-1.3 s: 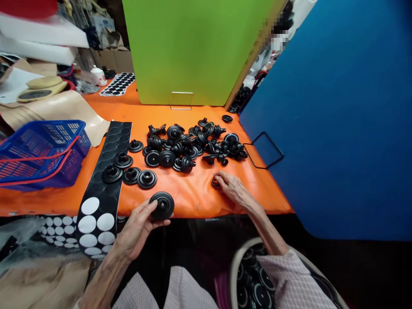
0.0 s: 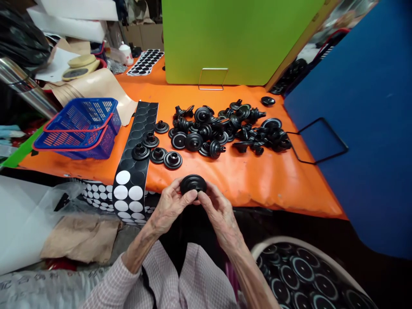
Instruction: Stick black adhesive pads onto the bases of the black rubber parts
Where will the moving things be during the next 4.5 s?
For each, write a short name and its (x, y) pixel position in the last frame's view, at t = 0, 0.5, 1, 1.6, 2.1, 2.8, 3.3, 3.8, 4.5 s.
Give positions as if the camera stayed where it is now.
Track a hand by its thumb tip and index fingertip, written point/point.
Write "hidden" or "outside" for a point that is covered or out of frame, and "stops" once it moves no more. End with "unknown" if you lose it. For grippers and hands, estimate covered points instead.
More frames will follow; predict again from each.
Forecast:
black round rubber base: (192, 185) (191, 169) (186, 157) stops
black round rubber base: (216, 149) (216, 149) (216, 163) (191, 178) (184, 181) (191, 180) (194, 180) (192, 178) (187, 177)
small black rubber knob: hidden hidden hidden (259, 157) (238, 167) (200, 183) hidden hidden hidden
left hand: (199, 190)/(196, 180) (200, 169)/(196, 165) (200, 170)/(196, 167) (193, 172)/(197, 175) (185, 175)/(190, 175) (193, 179)/(196, 174) (198, 186)/(198, 175) (190, 185)/(189, 173) (184, 180)/(185, 172)
right hand: (200, 191)/(200, 181) (213, 167)/(213, 160) (220, 165)/(217, 164) (248, 156)/(249, 154) unknown

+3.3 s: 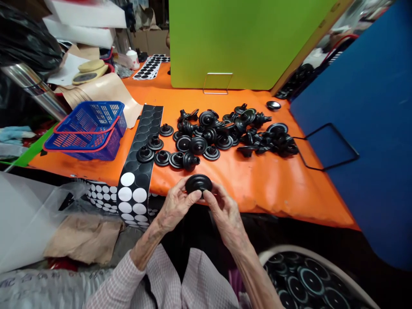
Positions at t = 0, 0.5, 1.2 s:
left hand: (203, 191)/(202, 179) (195, 189)/(193, 177) (189, 184)/(190, 176)
right hand: (204, 190)/(200, 184) (196, 190)/(201, 177) (196, 190)/(198, 176)

